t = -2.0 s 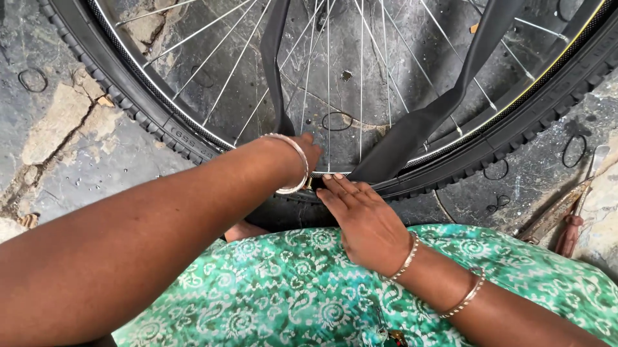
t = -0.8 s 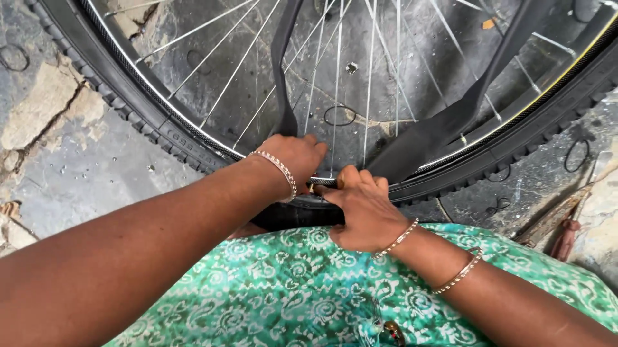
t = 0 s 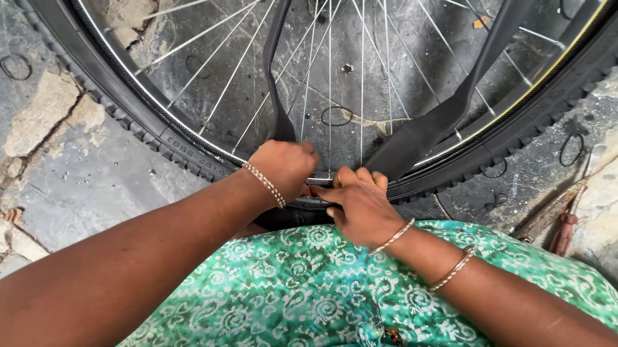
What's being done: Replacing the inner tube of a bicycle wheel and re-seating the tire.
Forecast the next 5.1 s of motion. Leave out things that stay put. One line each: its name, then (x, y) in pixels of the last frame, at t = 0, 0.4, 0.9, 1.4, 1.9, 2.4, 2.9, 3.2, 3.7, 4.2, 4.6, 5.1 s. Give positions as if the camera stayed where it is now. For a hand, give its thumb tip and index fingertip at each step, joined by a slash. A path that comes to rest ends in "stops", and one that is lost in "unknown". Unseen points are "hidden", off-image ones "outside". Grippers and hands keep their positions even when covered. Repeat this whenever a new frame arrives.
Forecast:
black rubber inner tube: (420, 135) (421, 135) (416, 135) (415, 133) (411, 127) (404, 124) (409, 125) (407, 122) (411, 125) (409, 123) (414, 125) (415, 124)
spoked bicycle wheel with black tire: (333, 63) (335, 63) (334, 62) (335, 61) (342, 47) (335, 41) (346, 43) (338, 43) (350, 45) (346, 45) (347, 45) (353, 46)
left hand: (306, 193)/(307, 167) (301, 195)/(311, 163) (305, 186)/(314, 156) (307, 181)/(311, 164) (313, 182)/(316, 155) (297, 187)/(304, 159) (315, 188)/(314, 147) (320, 184)/(317, 141) (312, 194)/(305, 164) (305, 174)/(312, 149) (309, 186)/(321, 148) (315, 186)/(319, 143)
right hand: (332, 212)/(317, 194) (337, 217)/(314, 189) (349, 226)/(311, 188) (338, 219)/(317, 191) (343, 220)/(326, 190) (339, 222)/(324, 188) (342, 223)/(328, 194) (344, 220)/(326, 191) (342, 226)/(328, 203) (341, 207)/(335, 192) (339, 223)/(331, 204) (340, 214)/(336, 197)

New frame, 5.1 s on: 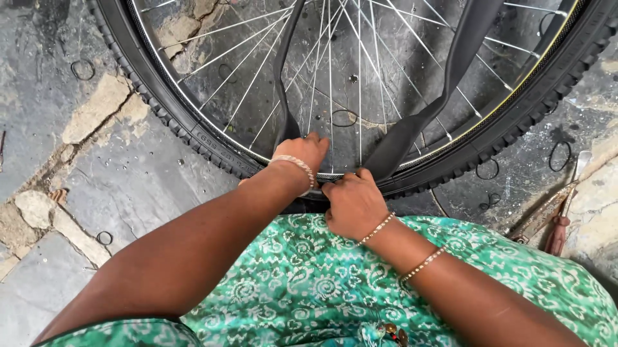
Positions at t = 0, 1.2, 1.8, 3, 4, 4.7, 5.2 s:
black rubber inner tube: (406, 130) (396, 123) (372, 91) (412, 105) (413, 92) stops
spoked bicycle wheel with black tire: (348, 58) (330, 43) (371, 42) (351, 7) outside outside outside
left hand: (311, 186)/(317, 146) (309, 176)/(317, 143) (293, 143)/(298, 106) (321, 154)/(333, 81) (313, 149)/(314, 69) stops
right hand: (332, 212)/(330, 196) (335, 207)/(324, 186) (518, 328)/(522, 299) outside (327, 130)/(325, 131) (324, 131)/(333, 133) (326, 129)/(339, 125)

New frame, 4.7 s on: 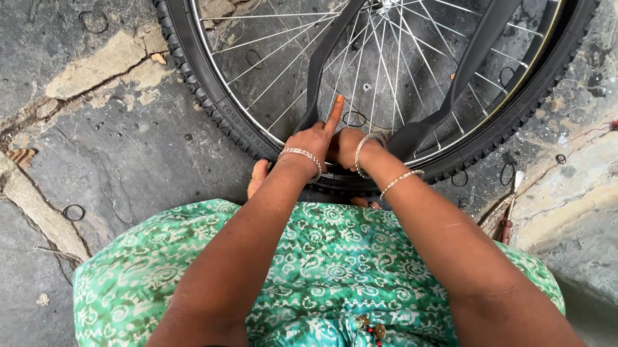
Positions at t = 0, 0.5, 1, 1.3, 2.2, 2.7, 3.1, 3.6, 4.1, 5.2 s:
spoked bicycle wheel with black tire: (377, 43) (374, 41) (371, 41) (372, 39) (372, 40) (372, 40) (368, 43) (367, 40) (365, 47) (363, 47)
left hand: (321, 170)/(337, 96) (318, 167)/(339, 96) (313, 161)/(336, 95) (315, 163)/(336, 96) (319, 167)/(335, 95) (318, 169)/(333, 97) (314, 159)/(337, 99) (315, 172)/(340, 102) (319, 168)/(337, 99) (319, 173)/(332, 101)
right hand: (327, 155)/(332, 159) (327, 153)/(337, 152) (335, 140)/(336, 157) (335, 149)/(332, 162) (328, 154)/(329, 152) (331, 157)/(333, 159) (338, 170)/(335, 164) (319, 156)/(321, 160) (330, 164)/(337, 163) (331, 157)/(332, 161)

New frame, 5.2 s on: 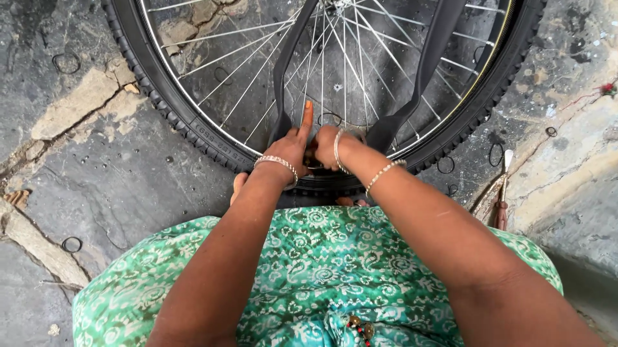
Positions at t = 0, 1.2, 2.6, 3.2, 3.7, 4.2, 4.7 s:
spoked bicycle wheel with black tire: (326, 43) (326, 41) (322, 53) (334, 71) (334, 67) (337, 48) (336, 42)
left hand: (304, 174)/(305, 102) (304, 177)/(307, 105) (299, 184)/(315, 120) (307, 194)/(320, 126) (310, 188)/(312, 112) (313, 185)/(312, 110) (304, 177)/(314, 110)
right hand: (316, 157)/(319, 160) (326, 166)/(321, 159) (336, 203)/(329, 182) (354, 215)/(331, 193) (334, 176)/(332, 171) (321, 168)/(326, 171) (316, 158)/(319, 170)

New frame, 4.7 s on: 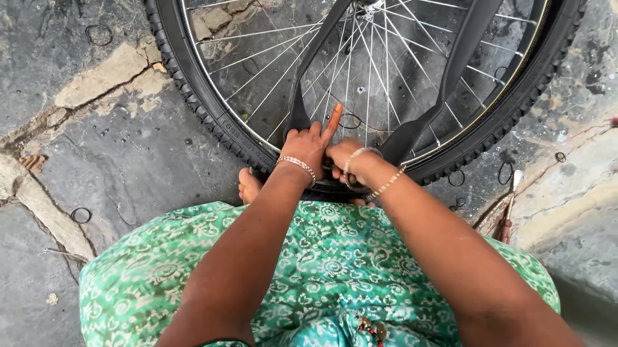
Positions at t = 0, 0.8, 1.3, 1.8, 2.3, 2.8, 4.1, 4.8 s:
black rubber inner tube: (410, 131) (407, 133) (412, 129) (354, 115) (374, 141) (469, 202) (378, 144) (402, 159)
spoked bicycle wheel with black tire: (365, 43) (362, 44) (357, 49) (362, 85) (378, 87) (446, 120) (370, 64) (340, 58)
small brass valve nut: hidden hidden hidden hidden hidden hidden (572, 321) (509, 251)
left hand: (317, 171)/(336, 106) (319, 169)/(335, 107) (322, 181)/(335, 107) (295, 154)/(307, 99) (318, 180)/(335, 106) (394, 210)/(431, 151) (314, 179)/(329, 104) (321, 196)/(334, 122)
right hand: (330, 154)/(331, 167) (338, 133)/(323, 170) (413, 145)/(375, 161) outside/(540, 341) (493, 294)/(498, 290) (494, 283)/(496, 278) (566, 322)/(579, 319) (522, 262)/(515, 240)

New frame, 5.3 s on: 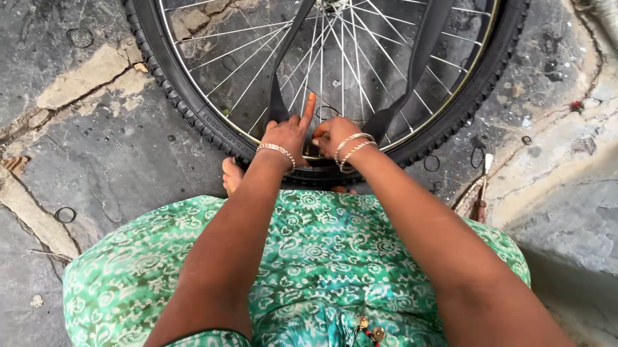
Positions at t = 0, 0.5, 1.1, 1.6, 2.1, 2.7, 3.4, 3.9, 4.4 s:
right hand: (318, 142)/(316, 139) (314, 145)/(310, 146) (307, 141)/(311, 146) (308, 144)/(313, 147) (312, 147)/(311, 147) (309, 152)/(313, 148) (315, 143)/(314, 147) (312, 143)/(309, 146) (314, 152)/(314, 150)

